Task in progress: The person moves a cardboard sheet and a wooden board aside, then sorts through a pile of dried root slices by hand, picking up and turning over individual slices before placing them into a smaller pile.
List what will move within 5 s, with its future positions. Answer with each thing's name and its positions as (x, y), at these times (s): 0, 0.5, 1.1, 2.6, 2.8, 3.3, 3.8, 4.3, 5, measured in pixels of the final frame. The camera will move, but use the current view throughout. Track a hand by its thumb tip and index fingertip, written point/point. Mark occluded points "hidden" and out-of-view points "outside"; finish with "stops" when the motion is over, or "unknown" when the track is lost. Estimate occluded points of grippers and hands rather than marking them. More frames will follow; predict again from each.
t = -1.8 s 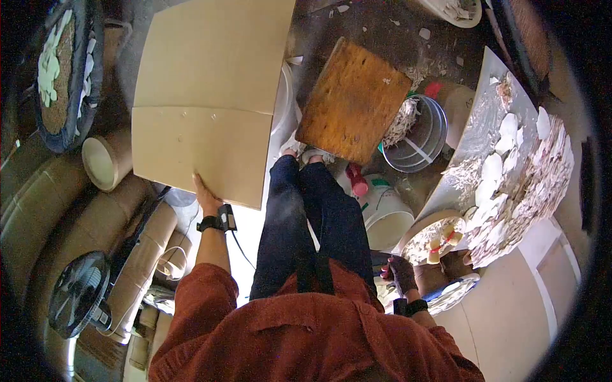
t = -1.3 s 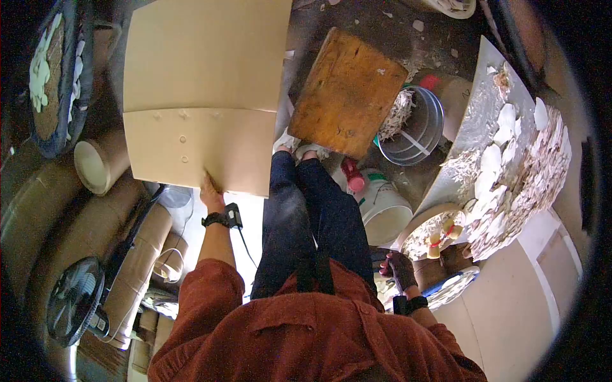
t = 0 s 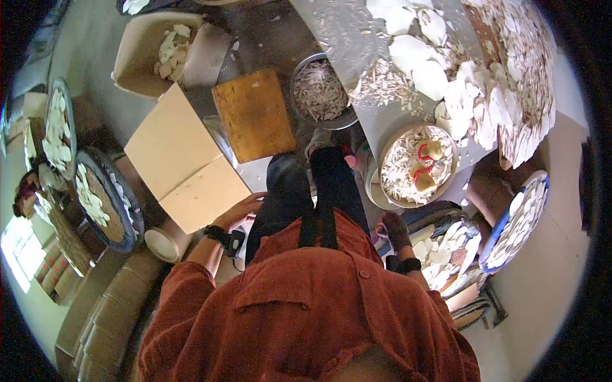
oval white root slice: hidden hidden hidden outside outside outside outside (472, 0) (496, 37)
left hand: (264, 203)/(266, 196) (275, 224)/(280, 215) (243, 256)/(245, 247) (233, 78)/(235, 75) (239, 24)/(241, 26) outside outside outside (446, 7)/outside
right hand: (384, 217)/(380, 216) (400, 199)/(398, 197) (384, 214)/(383, 209) (357, 151)/(349, 153) (353, 140)/(344, 143) (323, 218)/(321, 222) (412, 125)/(406, 125) (492, 107)/(489, 103) (504, 122)/(500, 123)

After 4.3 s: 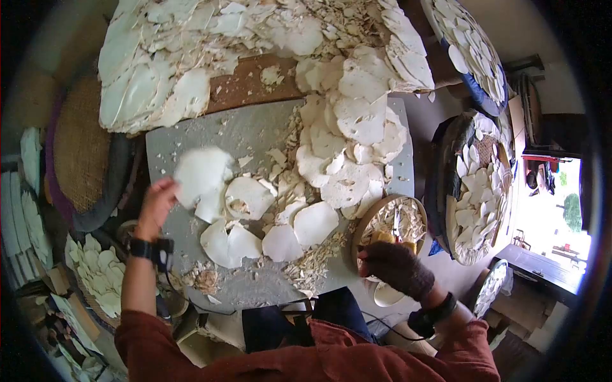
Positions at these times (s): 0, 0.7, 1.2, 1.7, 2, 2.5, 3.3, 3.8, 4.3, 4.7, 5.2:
oval white root slice: (203, 174) (266, 183) (266, 183) (266, 183) (266, 183) (266, 183) (266, 183) (266, 183) (266, 183) (266, 183) hidden
bunch of broad root slices: (361, 115) (363, 105) (360, 107) (305, 188) (296, 186) (296, 186) (296, 186) (296, 186) (296, 186) (296, 186) hidden
stack of overlapping white root slices: hidden hidden hidden (360, 66) (360, 66) (357, 65) (346, 64) (344, 75) (353, 71) (341, 98) (269, 169)
left hand: (176, 184)/(179, 182) (215, 154)/(200, 133) stops
right hand: (370, 269)/(363, 256) (377, 91)/(374, 90) (378, 88)/(371, 90) (322, 168)/(322, 154) (378, 86)/(380, 89) (368, 94)/(372, 94) (358, 98)/(363, 86) (367, 97)/(368, 90) (372, 88)/(367, 85) (338, 146)/(339, 134) (337, 131)/(341, 123)

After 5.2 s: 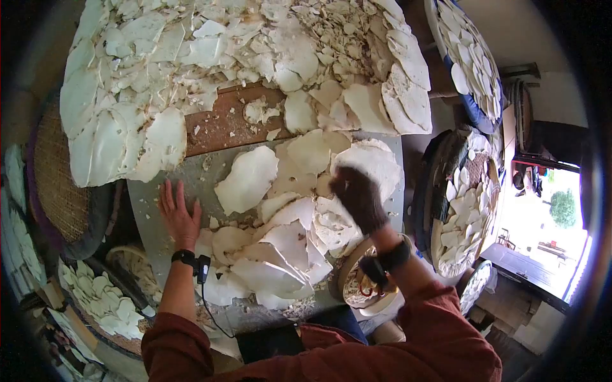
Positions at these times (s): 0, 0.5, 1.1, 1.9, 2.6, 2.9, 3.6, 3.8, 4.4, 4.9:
handful of cream root slices: (306, 110) (306, 110) (305, 108) (307, 107) (248, 213) (249, 227) stops
small white root slice: hidden hidden hidden hidden hidden hidden hidden hidden (278, 120) (249, 137)
right hand: (329, 194)/(333, 181) (281, 184)/(279, 180) (330, 114)/(328, 117) (315, 115)/(323, 108) (285, 194)/(278, 190) (315, 122)/(325, 108) (312, 115)/(309, 104) (302, 111)/(302, 106) (283, 126)/(294, 100) (251, 126)/(263, 105)

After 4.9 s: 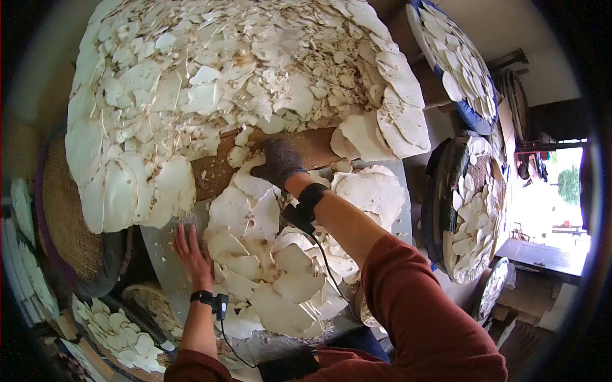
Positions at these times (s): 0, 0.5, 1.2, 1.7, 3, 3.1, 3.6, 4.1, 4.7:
handful of small root slices: hidden (261, 107) (253, 103) (251, 114) (297, 292) (292, 293) hidden hidden hidden
rounded cream root slice: hidden hidden hidden hidden hidden hidden (235, 295) (208, 286) (208, 286)
left hand: (207, 242)/(191, 225) (204, 243)/(191, 226) (203, 242)/(190, 225) (203, 242)/(191, 226) (299, 308)/(284, 283) (295, 311)/(284, 287) (241, 321)/(245, 303) (261, 314)/(250, 301) (259, 317)/(259, 310)
right hand: (255, 169)/(264, 146) (264, 149)/(264, 139) (268, 147)/(267, 139) (266, 139)/(265, 120) (313, 313)/(318, 294) (310, 312)/(312, 294) (348, 309)/(344, 307) (339, 284)/(344, 272) (368, 262)/(371, 252)

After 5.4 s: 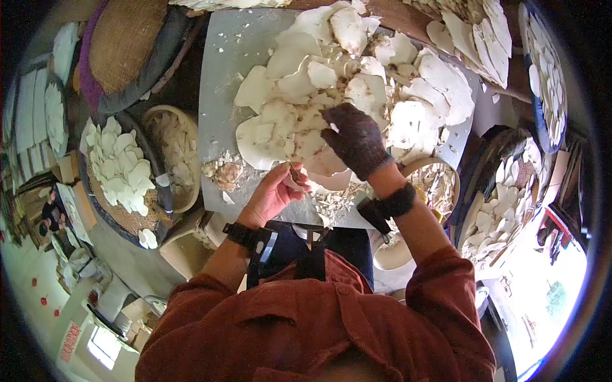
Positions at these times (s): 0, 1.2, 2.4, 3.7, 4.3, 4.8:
handful of root scraps: (295, 179) (248, 187) (226, 181) (234, 174) hidden hidden
left hand: (284, 166)/(301, 165) (238, 177)/(254, 171) (227, 190)/(219, 180) (323, 168)/(343, 138) (278, 146)/(280, 132) (291, 129)/(292, 115)
right hand: (328, 135)/(328, 116) (291, 131)/(289, 121) (286, 164)/(286, 159) (386, 100)/(387, 80) (377, 124)/(379, 118) (351, 75)/(358, 66)

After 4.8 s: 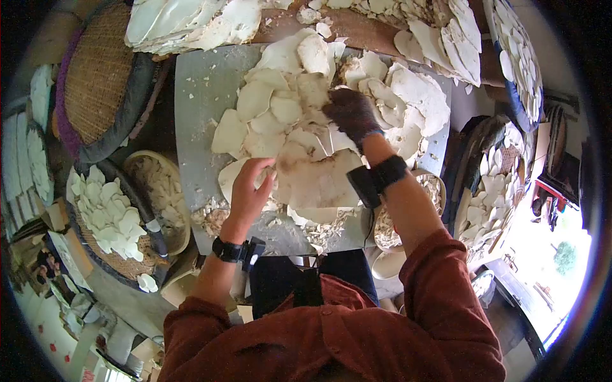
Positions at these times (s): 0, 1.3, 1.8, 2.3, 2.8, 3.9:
large brown-stained root slice: (316, 179) hidden (322, 184) (332, 158) (374, 92) (374, 92)
brown-edged root slice: (316, 94) (307, 191) (252, 224) (224, 221) (224, 221) hidden
small round root slice: hidden hidden hidden hidden (298, 158) (259, 203)
left hand: (272, 175)/(270, 160) (268, 203)/(282, 197) (233, 227)/(223, 209) (261, 190)/(255, 175) (292, 171)/(281, 162) (266, 202)/(264, 186)
right hand: (324, 109)/(330, 97) (341, 172)/(332, 164) (351, 182)/(354, 167) (374, 164)/(370, 157) (362, 183)/(357, 178) (367, 194)/(371, 191)

